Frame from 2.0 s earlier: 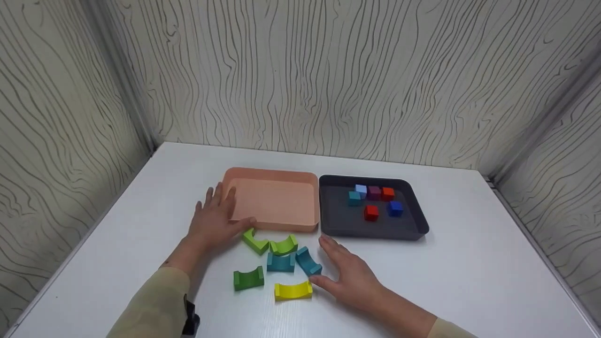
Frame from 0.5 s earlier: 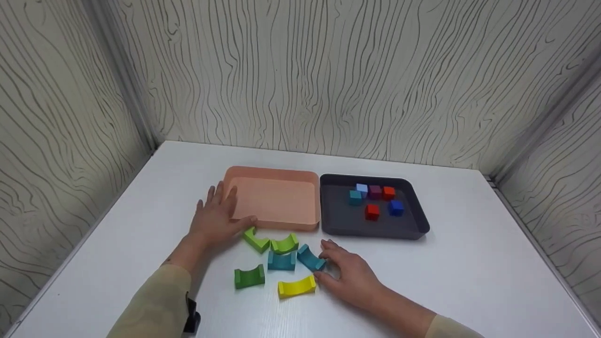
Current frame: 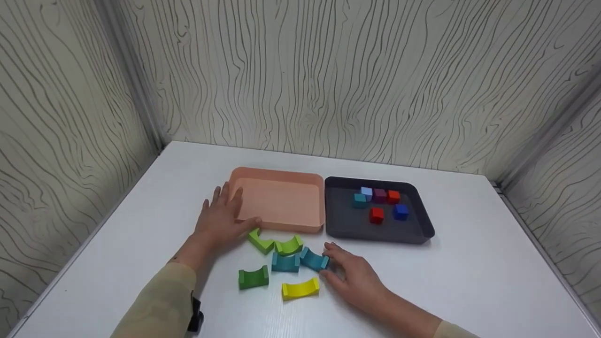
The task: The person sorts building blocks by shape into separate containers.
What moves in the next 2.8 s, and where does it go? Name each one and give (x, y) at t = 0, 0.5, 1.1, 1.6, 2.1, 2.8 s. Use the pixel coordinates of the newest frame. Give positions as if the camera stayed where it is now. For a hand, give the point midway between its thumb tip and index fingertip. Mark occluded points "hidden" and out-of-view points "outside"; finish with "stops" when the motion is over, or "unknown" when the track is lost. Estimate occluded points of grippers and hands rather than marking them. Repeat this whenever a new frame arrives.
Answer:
teal arch block: (314, 260) (317, 252) (318, 220) (305, 186) (284, 174) (272, 173)
right hand: (328, 272) (331, 261) (332, 229) (319, 196) (300, 181) (287, 182)

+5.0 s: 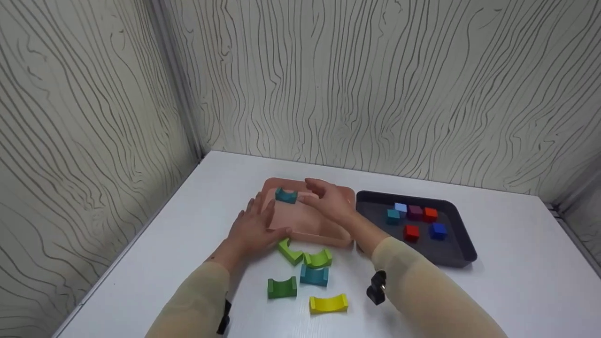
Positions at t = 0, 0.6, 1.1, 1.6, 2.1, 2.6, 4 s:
right hand: (310, 196) (334, 230) (352, 273) (351, 296) (350, 304) (348, 306) (347, 311)

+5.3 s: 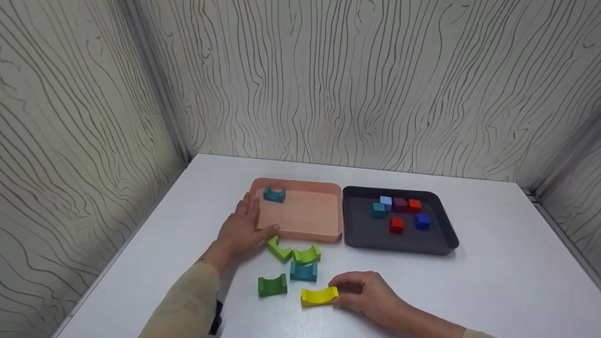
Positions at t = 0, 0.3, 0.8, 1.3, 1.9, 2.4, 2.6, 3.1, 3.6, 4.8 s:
yellow arch block: (319, 298) (320, 294) (321, 278) (316, 243) (305, 212) (295, 200) (294, 195) (290, 192) (285, 200) (273, 206)
right hand: (337, 300) (337, 296) (340, 282) (335, 248) (324, 221) (313, 207) (312, 204) (307, 199) (303, 206) (290, 211)

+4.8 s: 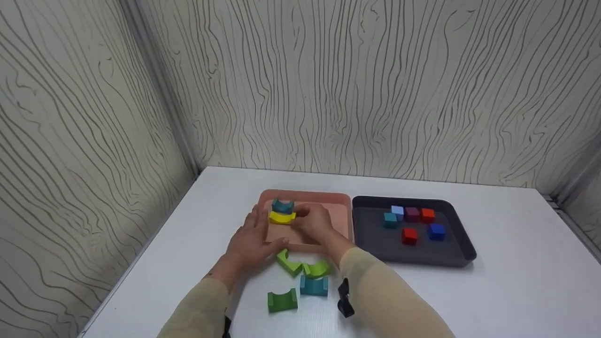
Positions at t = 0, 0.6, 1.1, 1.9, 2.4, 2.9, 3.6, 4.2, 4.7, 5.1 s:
right hand: (298, 223) (296, 224) (296, 223) (306, 220) (313, 225) (318, 241) (334, 270) (333, 287) (331, 291) (329, 290)

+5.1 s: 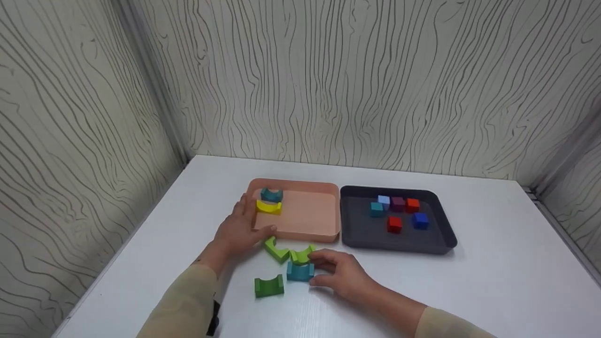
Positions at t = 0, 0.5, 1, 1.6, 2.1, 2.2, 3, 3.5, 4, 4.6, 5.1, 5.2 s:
teal arch block: (300, 272) (300, 272) (302, 275) (302, 275) (303, 275) (303, 275) (309, 261) (308, 237) (304, 208) (300, 190) (301, 183) (301, 184)
right hand: (315, 276) (315, 277) (315, 280) (316, 280) (317, 279) (317, 279) (325, 265) (324, 242) (320, 215) (317, 195) stops

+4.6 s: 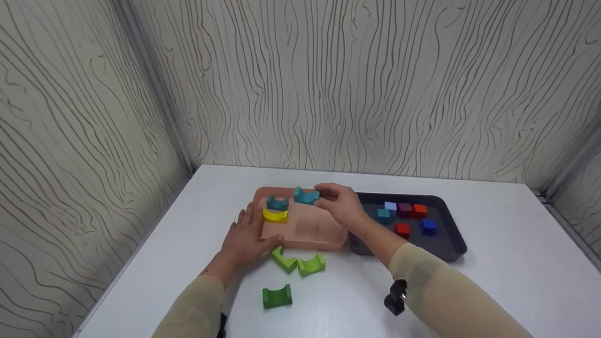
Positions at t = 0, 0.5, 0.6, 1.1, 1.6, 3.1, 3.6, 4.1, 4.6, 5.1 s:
right hand: (323, 203) (323, 197) (322, 198) (320, 202) (319, 206) (316, 208) (314, 206) (318, 201) (323, 203) (319, 217)

